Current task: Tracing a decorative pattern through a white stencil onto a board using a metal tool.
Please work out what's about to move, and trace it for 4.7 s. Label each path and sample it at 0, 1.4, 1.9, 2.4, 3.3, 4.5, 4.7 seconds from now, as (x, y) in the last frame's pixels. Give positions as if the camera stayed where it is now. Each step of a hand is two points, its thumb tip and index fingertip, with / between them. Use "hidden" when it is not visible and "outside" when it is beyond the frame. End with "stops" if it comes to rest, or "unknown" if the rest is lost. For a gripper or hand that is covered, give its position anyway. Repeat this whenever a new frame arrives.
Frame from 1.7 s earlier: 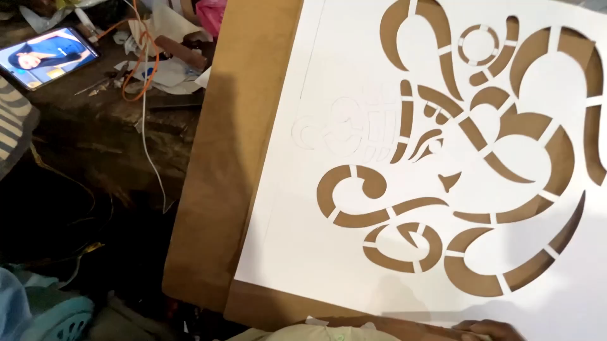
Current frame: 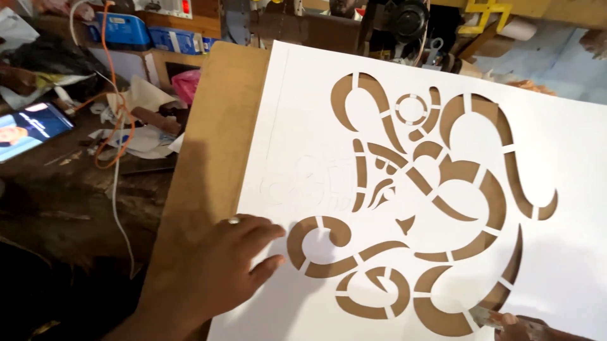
white paper stencil sheet: (408, 189) (415, 185) (416, 183) (416, 206) (409, 196) (403, 187) (404, 194)
long flat metal blade tool: (517, 325) hidden hidden (447, 312) (424, 201) (400, 189) (394, 197)
left hand: (279, 259)/(279, 229) (340, 218)/(344, 188) (349, 191)/(353, 163) (343, 186)/(347, 160) (342, 185)/(347, 162) (261, 132)/(260, 127) (260, 142)/(261, 139)

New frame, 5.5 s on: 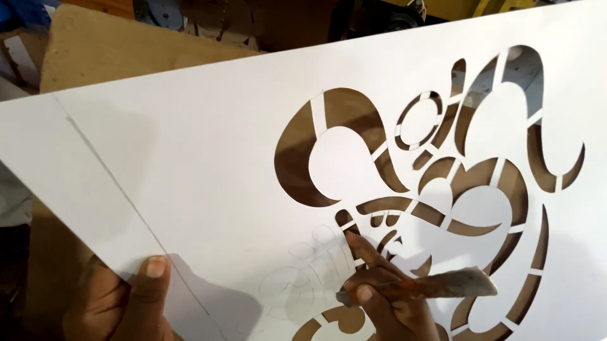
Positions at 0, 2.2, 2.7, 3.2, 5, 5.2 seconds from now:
white paper stencil sheet: (413, 232) (409, 236) (406, 237) (412, 231) (400, 186) (425, 188)
long flat metal blade tool: (419, 288) outside outside outside (415, 218) (425, 229)
left hand: (154, 251)/(150, 235) (170, 317)/(163, 295) unknown
right hand: (362, 284)/(352, 293) (414, 336)/(395, 335) unknown

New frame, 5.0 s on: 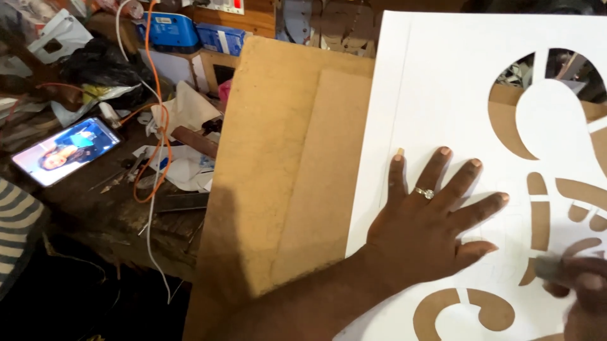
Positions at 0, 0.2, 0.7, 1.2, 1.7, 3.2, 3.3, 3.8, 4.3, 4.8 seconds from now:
white paper stencil sheet: (569, 227) (606, 231) stops
long flat metal blade tool: (580, 272) outside outside outside outside outside outside outside outside outside
left hand: (488, 252)/(497, 197) (483, 254)/(494, 198) (487, 252)/(499, 196) (482, 242)/(487, 192) (481, 246)/(490, 200) (477, 243)/(483, 194) stops
right hand: (588, 271)/(578, 262) (577, 248)/(563, 242) (585, 220)/(564, 217) (588, 242)/(581, 223) (563, 205)/(543, 202) (538, 199)/(524, 197) (536, 198)/(523, 197) (534, 199)/(521, 198) stops

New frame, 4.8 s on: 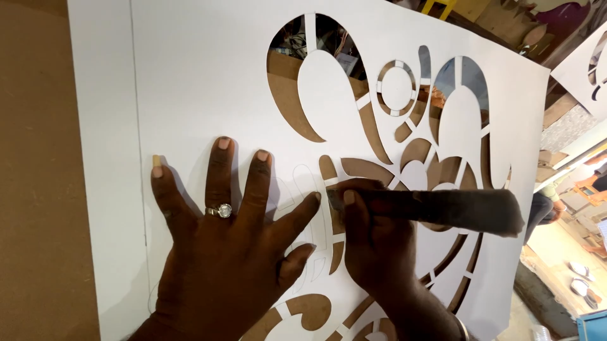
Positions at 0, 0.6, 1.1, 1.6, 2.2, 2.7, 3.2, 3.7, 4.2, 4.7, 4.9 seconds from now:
long flat metal blade tool: (426, 206) (425, 207) (424, 212) (422, 216) (421, 225) (420, 231) (419, 236) (417, 244) (418, 252) (415, 266) (427, 280)
right hand: (351, 195)/(340, 193) (351, 198)/(340, 194) (350, 202)/(341, 199) (350, 207)/(341, 204) (348, 214)/(340, 211) (348, 219)/(340, 217) (348, 225)/(340, 223) (346, 234)/(339, 230) (345, 238)/(340, 237) (345, 247)/(340, 242) (352, 255)/(347, 245)

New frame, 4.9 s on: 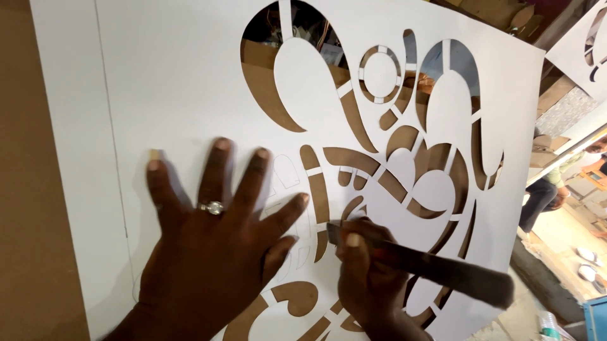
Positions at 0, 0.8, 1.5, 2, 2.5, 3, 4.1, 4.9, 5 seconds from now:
long flat metal blade tool: (419, 263) (418, 280) (417, 251) (416, 251) (417, 251) (416, 254) (413, 261) (411, 270) (411, 271)
left hand: (295, 242)/(300, 192) (304, 268)/(311, 214) (318, 264)/(315, 213) stops
right hand: (345, 239)/(340, 229) (363, 245)/(360, 226) (359, 235)/(349, 230) (356, 233)/(348, 227) (352, 232)/(344, 227) (350, 233)/(342, 227) (345, 240)/(339, 239) (346, 249)/(338, 245) (346, 250)/(339, 244)

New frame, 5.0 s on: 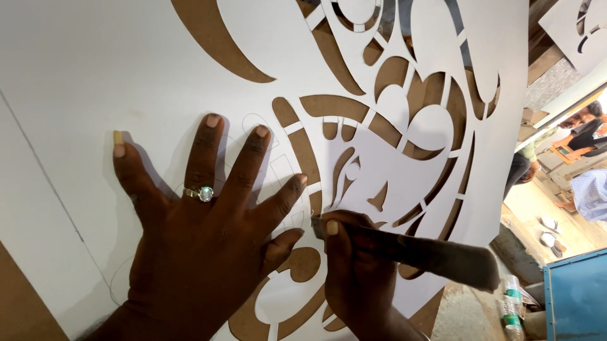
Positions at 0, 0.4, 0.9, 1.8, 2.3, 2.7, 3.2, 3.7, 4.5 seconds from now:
white paper stencil sheet: (372, 145) (372, 145) (372, 145) (387, 152) (402, 156) (402, 147) (396, 149) (397, 165) (363, 145)
long flat metal blade tool: (404, 249) (404, 254) (419, 278) (412, 283) (417, 297) (416, 240) (412, 200) (475, 257) (478, 276)
left hand: (299, 243)/(292, 183) (299, 241)/(293, 182) (307, 257)/(311, 201) (311, 273)/(323, 219) (275, 241)/(276, 176) (259, 221)/(250, 146) (250, 231)/(248, 153) (249, 241)/(248, 164) (250, 251)/(252, 175)
right hand: (333, 226)/(325, 220) (334, 233)/(326, 225) (367, 250)/(361, 233) (367, 254)/(361, 231) (368, 265)/(365, 241) (354, 219)/(345, 202) (338, 184)/(330, 171) (418, 220)/(407, 207) (478, 269)/(458, 260)

